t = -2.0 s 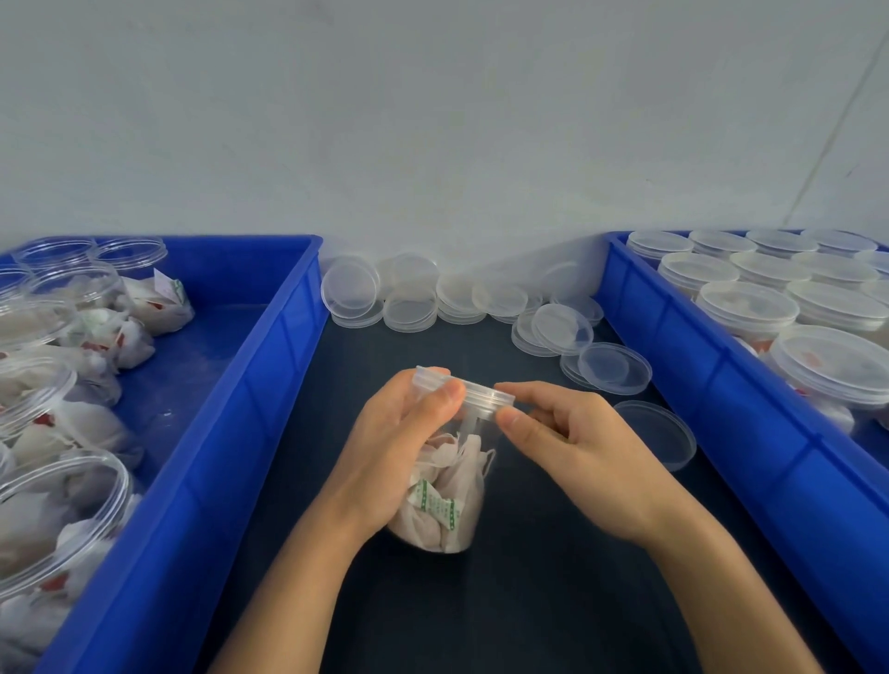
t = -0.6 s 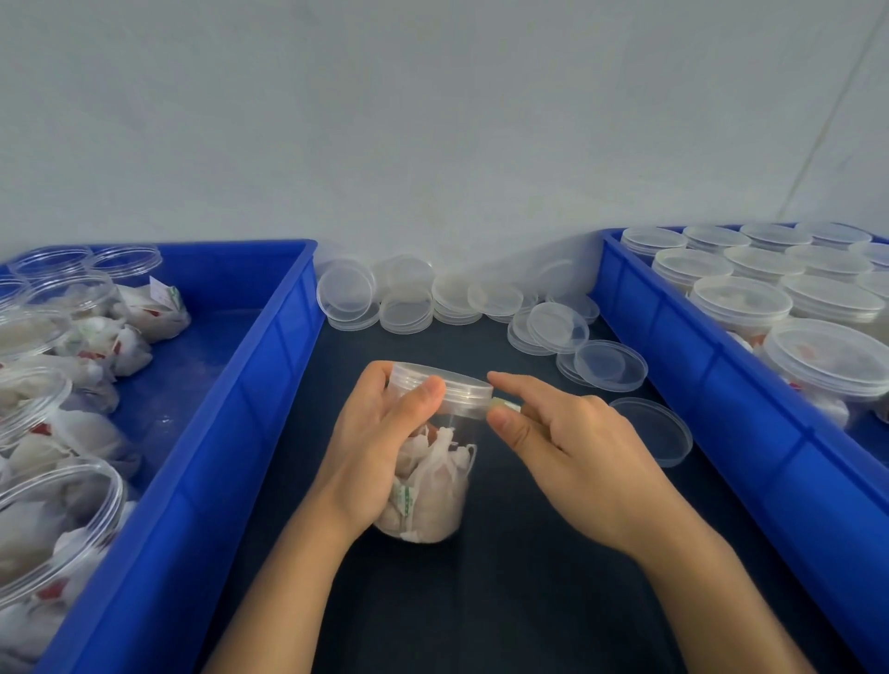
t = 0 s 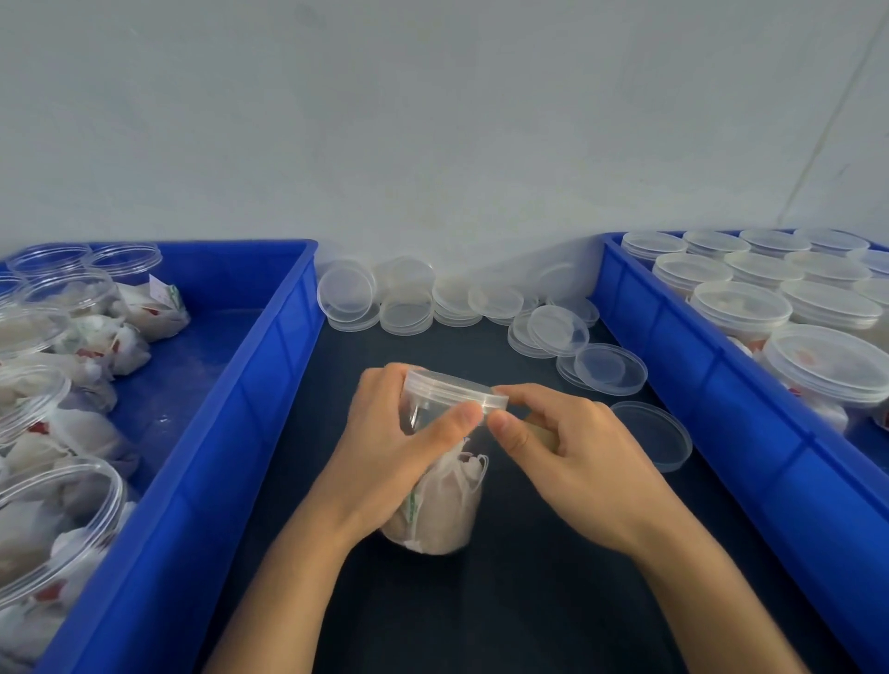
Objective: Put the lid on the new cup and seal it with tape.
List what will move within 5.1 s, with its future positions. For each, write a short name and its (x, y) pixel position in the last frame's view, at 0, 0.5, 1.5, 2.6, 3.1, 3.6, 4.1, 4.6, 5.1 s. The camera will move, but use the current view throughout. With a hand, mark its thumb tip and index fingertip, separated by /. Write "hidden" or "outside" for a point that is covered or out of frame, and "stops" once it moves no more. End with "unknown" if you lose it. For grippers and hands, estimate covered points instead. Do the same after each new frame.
clear plastic cup of sachets with lid: (442, 463) (415, 435) (415, 440) (400, 437) (434, 437) (450, 436) (452, 439) (425, 421) (388, 437)
roll of clear tape: (542, 435) (496, 402) (521, 432) (497, 396) (502, 381) (512, 378) (516, 386) (502, 380) (456, 418)
left hand: (476, 408)/(451, 386) (471, 405)/(406, 338) (473, 407)/(407, 349) (458, 385)/(384, 353) (434, 372)/(418, 363) (428, 370)/(452, 378) (417, 364)/(469, 386) (362, 361)/(432, 370) (373, 354)/(382, 378)
right hand: (497, 413)/(486, 397) (491, 412)/(482, 355) (482, 413)/(534, 461) (469, 380)/(512, 424) (477, 371)/(507, 421) (491, 363)/(502, 425) (503, 380)/(511, 437) (516, 363)/(526, 425) (443, 413)/(479, 453)

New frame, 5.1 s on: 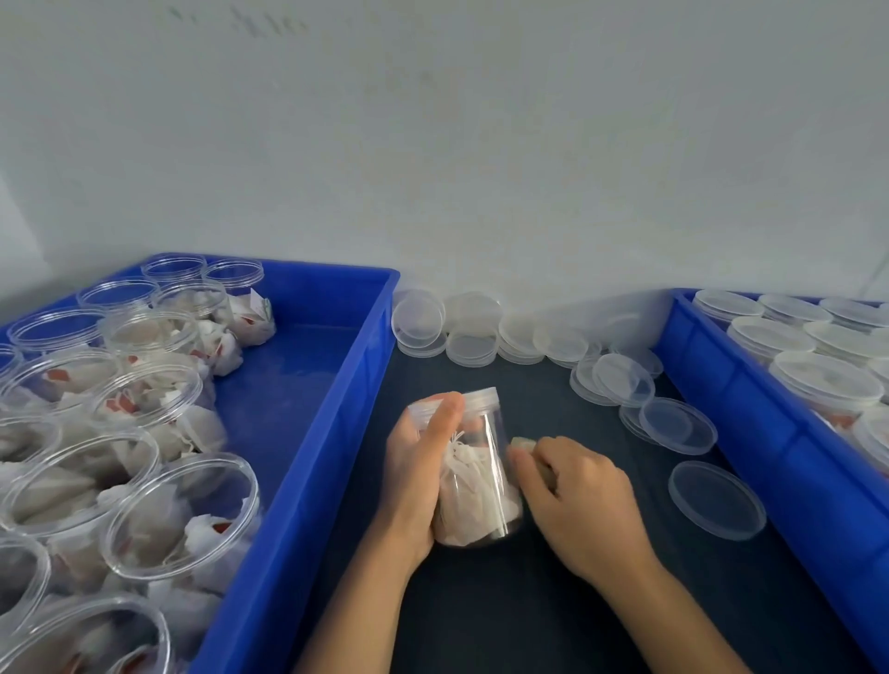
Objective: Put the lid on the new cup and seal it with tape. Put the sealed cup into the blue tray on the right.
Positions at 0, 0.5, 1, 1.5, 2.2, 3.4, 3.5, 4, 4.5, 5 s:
clear plastic cup of sachets with lid: (469, 468) (470, 458) (491, 459) (498, 464) (503, 475) (515, 494) (515, 495) (522, 493) (561, 488) (759, 460)
roll of clear tape: (535, 459) (542, 461) (564, 474) stops
left hand: (468, 390)/(462, 410) (461, 392)/(446, 393) (515, 411)/(454, 375) (509, 408)/(467, 378) (513, 407)/(483, 390) (530, 440)/(499, 410) (530, 439)/(500, 412) (533, 443)/(511, 416) (561, 436)/(537, 408) (755, 458)/(705, 364)
right hand: (519, 451)/(551, 495) (519, 480)/(514, 471) (538, 415)/(532, 420) (540, 429)/(534, 435) (540, 435)/(540, 427) (542, 427)/(541, 401) (544, 426)/(540, 402) (540, 434)/(543, 410) (570, 426)/(572, 414) (678, 407)/(695, 349)

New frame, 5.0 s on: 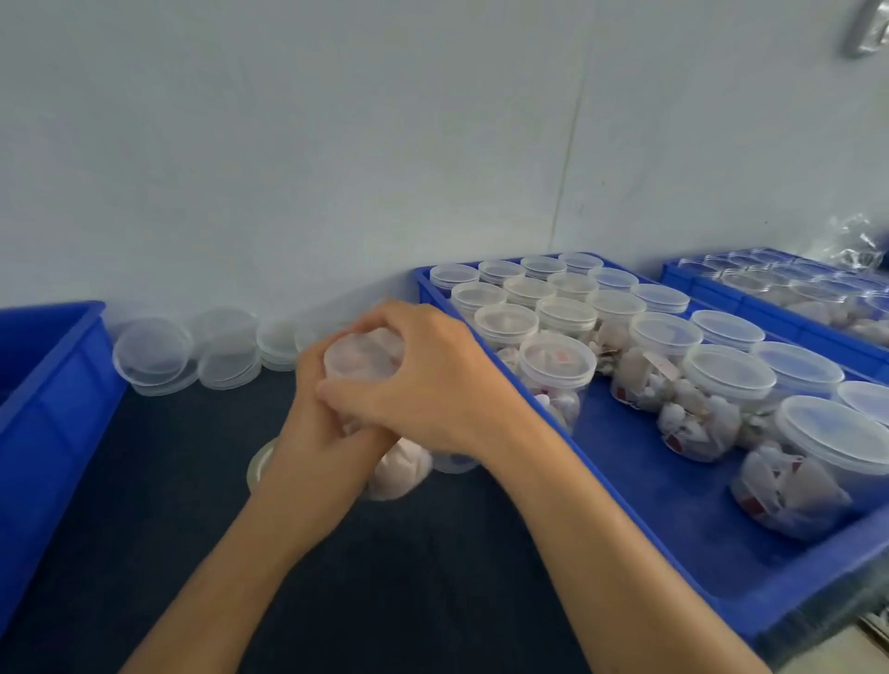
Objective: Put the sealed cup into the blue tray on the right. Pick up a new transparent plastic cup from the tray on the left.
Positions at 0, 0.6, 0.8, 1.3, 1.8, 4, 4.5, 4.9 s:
clear plastic cup of sachets with lid: (378, 414) (631, 282) (622, 310) (596, 375) (587, 392) hidden hidden hidden
clear plastic cup of sachets: hidden hidden hidden hidden hidden outside (109, 437) (111, 435)
left hand: (400, 410)/(369, 338) (659, 295)/(613, 261) (643, 324)/(602, 302) (609, 355)/(574, 321) (499, 320)/(495, 278) (79, 428)/(2, 399) (205, 441)/(88, 408) (203, 441)/(97, 405)
right hand: (324, 386)/(349, 328) (589, 234)/(622, 198) (587, 275)/(609, 246) (591, 322)/(578, 314) (482, 280)/(459, 276) outside (214, 416)/(177, 429) (222, 359)/(210, 337)

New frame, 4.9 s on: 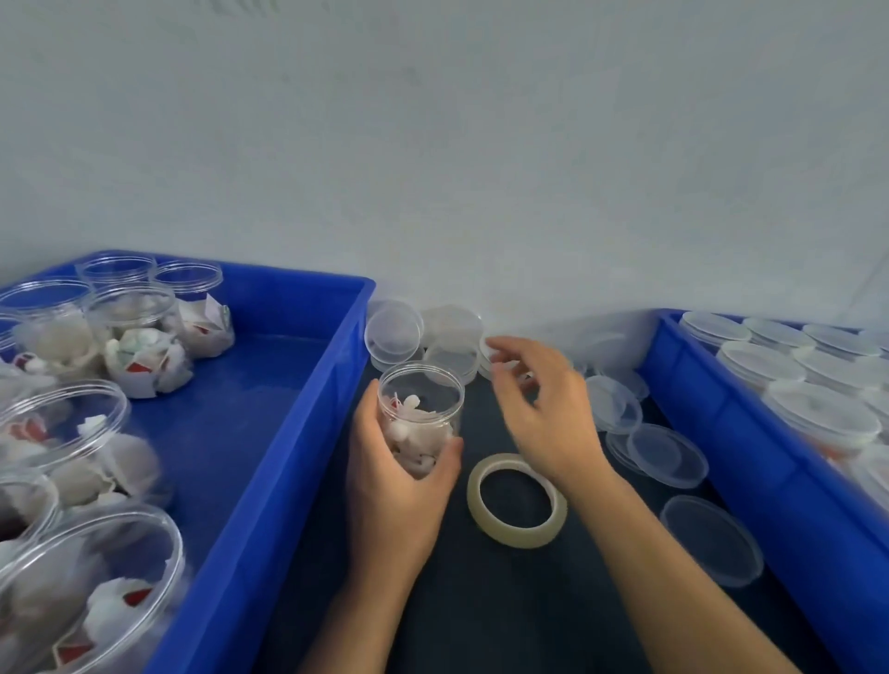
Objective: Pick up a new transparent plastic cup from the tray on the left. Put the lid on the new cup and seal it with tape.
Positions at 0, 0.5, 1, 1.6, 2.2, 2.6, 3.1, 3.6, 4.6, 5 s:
clear plastic cup of sachets: (420, 421) (420, 418) (430, 425) (453, 441) (459, 442) (467, 446) (466, 445) (479, 453) (470, 508) (478, 490)
round translucent plastic lid: (549, 360) (552, 356) (525, 333) (470, 400) (472, 403) (479, 415) (477, 408) (495, 421) (493, 442) (501, 435)
left hand: (460, 444)/(386, 380) (461, 446)/(389, 378) (474, 454)/(397, 379) (494, 471)/(425, 382) (494, 470)/(432, 384) (500, 479)/(437, 384) (506, 478)/(446, 385) (506, 492)/(459, 390) (475, 484)/(486, 452) (529, 502)/(489, 420)
right hand: (495, 367)/(486, 341) (538, 385)/(535, 364) (548, 320)/(546, 292) (480, 372)/(465, 359) (458, 434)/(448, 375) (486, 453)/(453, 381) (458, 440)/(460, 366) (504, 467)/(451, 383) (521, 490)/(463, 398) (494, 434)/(466, 392)

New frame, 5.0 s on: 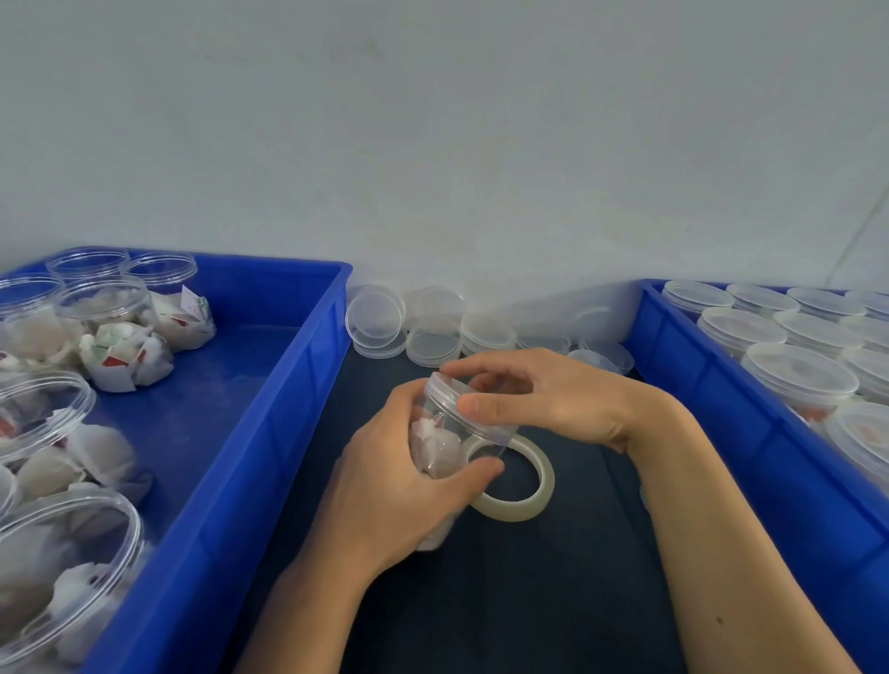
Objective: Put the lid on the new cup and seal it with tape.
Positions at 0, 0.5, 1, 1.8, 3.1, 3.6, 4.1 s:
roll of clear tape: (508, 478) (508, 478) (508, 478) (508, 478) (513, 439) (517, 420) (502, 461)
clear plastic cup of sachets: (447, 463) (445, 465) (450, 468) (435, 413) (400, 426) stops
round translucent plastic lid: (469, 407) (466, 409) (472, 411) (441, 376) (401, 386) stops
left hand: (497, 471)/(457, 393) (495, 468)/(454, 398) (493, 478)/(461, 403) (488, 444)/(432, 359) (447, 421)/(400, 387) (487, 443)/(480, 409) (493, 448)/(495, 434)
right hand: (458, 406)/(435, 367) (455, 424)/(437, 375) (480, 449)/(437, 378) (405, 384)/(464, 385) (496, 448)/(506, 453) (497, 447)/(506, 423) (528, 446)/(495, 451)

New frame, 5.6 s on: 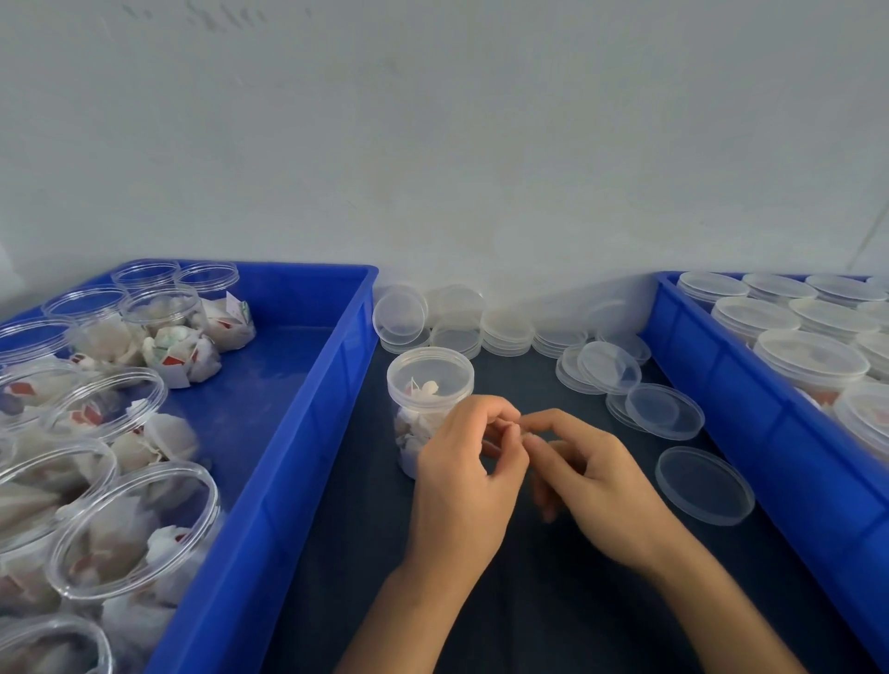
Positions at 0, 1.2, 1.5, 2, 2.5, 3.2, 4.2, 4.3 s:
roll of clear tape: (535, 461) (556, 448) (565, 449) (564, 448) (555, 441) hidden hidden hidden
clear plastic cup of sachets: (429, 411) (461, 424) (479, 439) (478, 440) (470, 445) (485, 463) (478, 470) (480, 472)
round translucent plastic lid: (429, 375) (474, 380) (498, 396) (500, 397) (485, 395) (497, 400) (487, 405) (490, 406)
left hand: (508, 428)/(511, 416) (499, 419)/(426, 334) (524, 432)/(465, 340) (527, 417)/(471, 350) (505, 410)/(462, 362) (500, 410)/(478, 376) (488, 399)/(481, 387) (488, 400)/(482, 386)
right hand: (529, 436)/(510, 437) (526, 431)/(527, 441) (534, 426)/(532, 439) (532, 426)/(531, 437) (535, 426)/(529, 420) (548, 421)/(529, 402) (541, 427)/(522, 397) (541, 427)/(522, 398)

